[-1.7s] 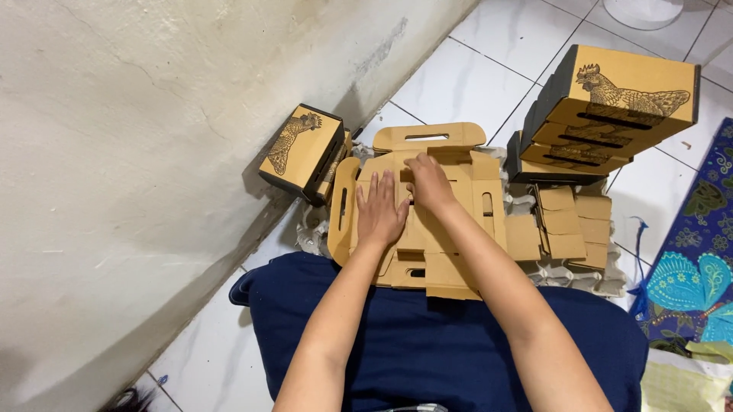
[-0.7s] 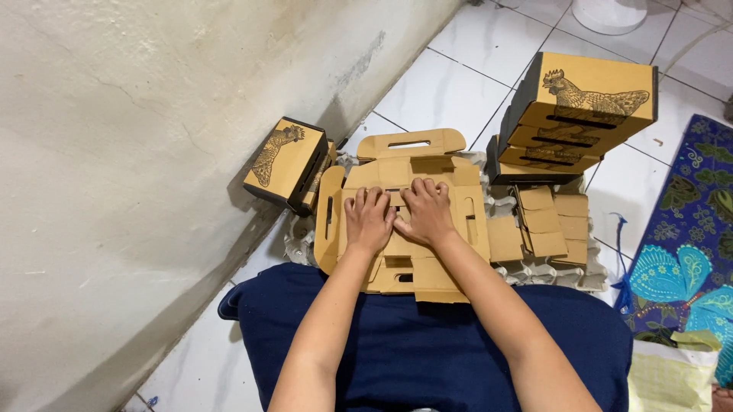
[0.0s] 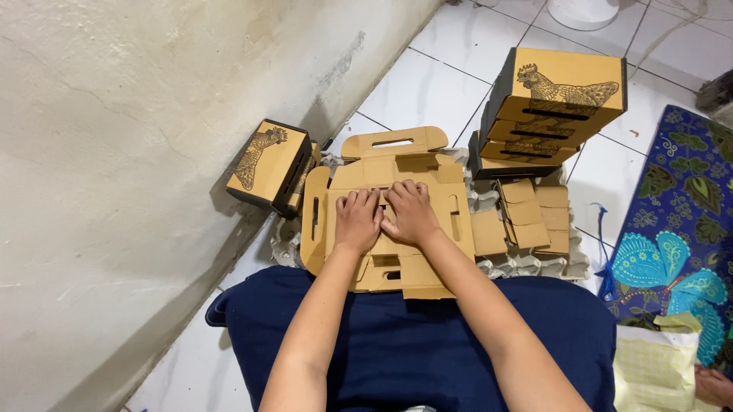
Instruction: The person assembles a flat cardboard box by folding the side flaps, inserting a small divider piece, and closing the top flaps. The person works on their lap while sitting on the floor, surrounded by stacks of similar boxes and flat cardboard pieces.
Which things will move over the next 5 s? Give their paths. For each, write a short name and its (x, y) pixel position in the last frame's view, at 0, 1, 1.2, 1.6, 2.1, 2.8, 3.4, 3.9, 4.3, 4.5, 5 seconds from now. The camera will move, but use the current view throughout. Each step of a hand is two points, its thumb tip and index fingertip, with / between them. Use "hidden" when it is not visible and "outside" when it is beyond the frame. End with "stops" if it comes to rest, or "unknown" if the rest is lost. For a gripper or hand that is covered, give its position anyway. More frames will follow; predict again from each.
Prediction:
die-cut cardboard box with handle slots: (395, 219) (390, 221) (392, 220) (398, 218) (424, 211) (435, 214) (432, 217) (430, 208) stops
left hand: (381, 210)/(378, 193) (377, 212)/(370, 186) (378, 213)/(367, 190) (379, 210)/(365, 194) (405, 224)/(399, 189) (402, 290)/(401, 220) (372, 262)/(365, 214) (347, 211)/(350, 202) (387, 257)/(384, 242) (383, 232)/(378, 226) (391, 243)/(383, 225)
right hand: (384, 221)/(385, 198) (385, 220)/(391, 192) (390, 212)/(398, 188) (444, 205)/(478, 189) (496, 185)/(505, 178) (508, 187)/(513, 183) (426, 272)/(423, 235) (435, 247)/(432, 245) (414, 272)/(421, 244) (404, 243)/(411, 232) (395, 241)/(402, 226)

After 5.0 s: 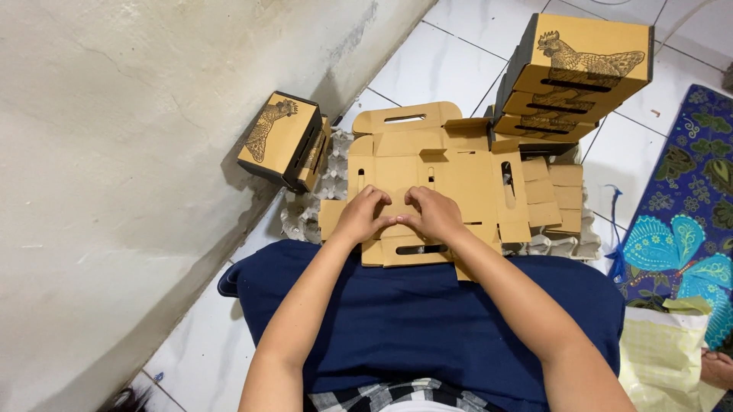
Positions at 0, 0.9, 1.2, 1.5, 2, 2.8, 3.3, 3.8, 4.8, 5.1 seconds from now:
left hand: (396, 223)/(388, 204) (398, 193)/(387, 172) (401, 195)/(389, 173) (401, 192)/(381, 167) (398, 199)/(386, 166) (401, 200)/(382, 168) (397, 203)/(385, 168) (358, 251)/(355, 198) (363, 219)/(365, 204) (360, 221)/(364, 203)
right hand: (400, 220)/(407, 205) (411, 234)/(407, 195) (395, 168)/(389, 139) (391, 161)/(393, 132) (392, 189)/(386, 154) (406, 188)/(416, 164) (390, 191)/(389, 168) (383, 192)/(389, 166) stops

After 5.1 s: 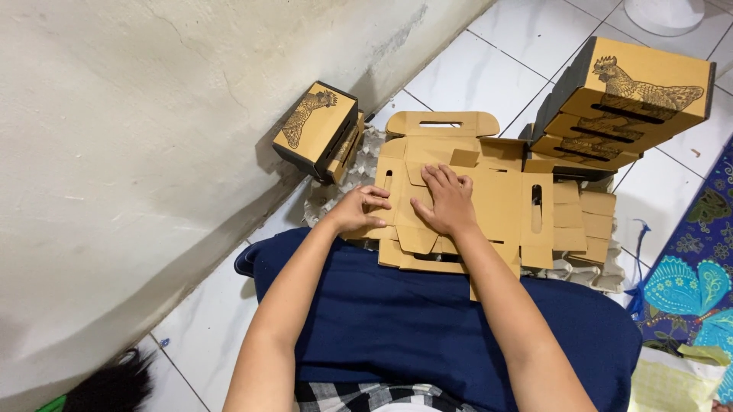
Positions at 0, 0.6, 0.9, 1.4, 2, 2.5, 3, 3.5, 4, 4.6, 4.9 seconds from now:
die-cut cardboard box with handle slots: (459, 209) (462, 213) (464, 213) (465, 215) (464, 213) (467, 213) (466, 210) (463, 203) (450, 192) (438, 196) (438, 194)
left hand: (383, 224)/(390, 207) (399, 150)/(395, 138) (401, 155)/(397, 148) (407, 171)/(402, 161) (388, 176)/(392, 159) (398, 197)/(384, 157) (421, 199)/(411, 189) (461, 243)/(459, 168) (461, 194)/(434, 156) (417, 246)/(427, 230) (425, 226)/(427, 226)
right hand: (410, 202)/(421, 172) (413, 204)/(423, 176) (414, 204)/(423, 176) (415, 205)/(424, 178) (415, 208)/(422, 180) (415, 208)/(423, 179) (473, 177)/(493, 148) (534, 208)/(546, 191) (523, 191)/(532, 174) (524, 253)/(512, 227) (517, 230)/(517, 225)

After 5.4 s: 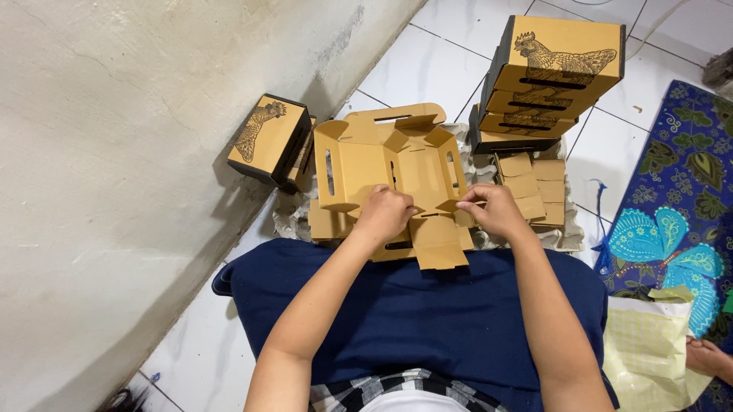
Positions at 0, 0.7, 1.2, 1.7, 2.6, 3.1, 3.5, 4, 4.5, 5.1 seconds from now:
left hand: (412, 211)/(410, 212) (418, 202)/(414, 207) (420, 212)/(417, 206) (426, 211)/(423, 207) (430, 209)/(426, 206) (430, 210)/(429, 206) (432, 209)/(430, 207) (431, 212)/(429, 206) (427, 211)/(428, 207) (414, 173)/(410, 144)
right hand: (461, 206)/(461, 203) (451, 198)/(453, 196) (449, 200)/(450, 200) (447, 201)/(449, 204) (448, 201)/(449, 203) (440, 203)/(448, 197) (432, 206)/(436, 203) (438, 221)/(445, 191) (449, 231)/(450, 219) (445, 194)/(461, 191)

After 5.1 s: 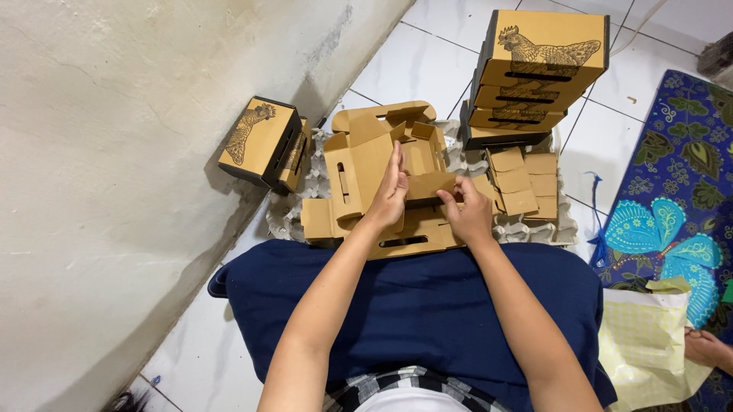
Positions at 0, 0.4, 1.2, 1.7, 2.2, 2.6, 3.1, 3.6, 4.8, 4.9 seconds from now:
left hand: (403, 170)/(398, 141) (417, 184)/(414, 167) (440, 223)/(423, 200) (430, 213)/(422, 199) (428, 212)/(424, 200) (421, 210)/(420, 198) (429, 199)/(430, 202) stops
right hand: (435, 191)/(451, 187) (435, 190)/(446, 186) (438, 193)/(441, 196) (438, 192)/(443, 199) (438, 193)/(442, 200) (439, 194)/(443, 201) (441, 194)/(443, 201) (444, 193)/(443, 202) (443, 194)/(441, 199) (442, 195)/(440, 191)

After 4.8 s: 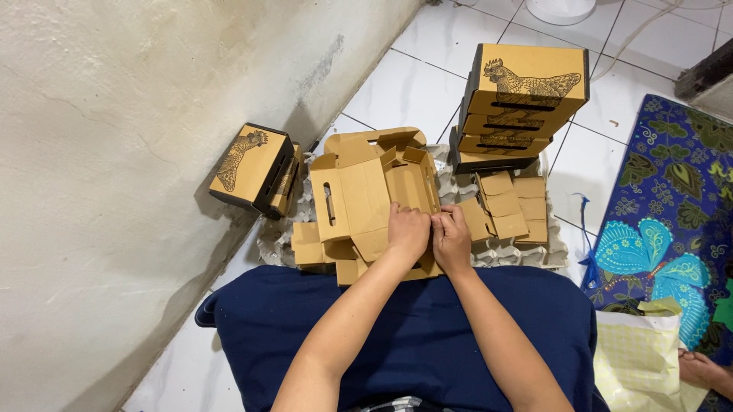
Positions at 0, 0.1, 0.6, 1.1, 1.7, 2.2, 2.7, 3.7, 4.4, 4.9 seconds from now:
die-cut cardboard box with handle slots: (381, 192) (382, 193) (381, 193) (381, 192) (371, 172) (399, 190) (412, 191) (408, 192) (401, 192) (400, 192)
left hand: (424, 222)/(421, 227) (422, 222)/(422, 226) (418, 225)/(422, 227) (419, 225)/(423, 225) (366, 238)/(370, 237) (347, 210)/(346, 216) (329, 191)/(332, 175) (387, 240)/(383, 238) (385, 235)/(383, 234) (386, 234)/(384, 232)
right hand: (434, 215)/(433, 220) (434, 216)/(431, 212) (443, 218)/(448, 196) (446, 220)/(439, 198) (499, 190)/(485, 182) (454, 185)/(428, 223) (409, 223)/(416, 220) (420, 228)/(422, 225) (406, 230)/(409, 228) (402, 230)/(402, 228)

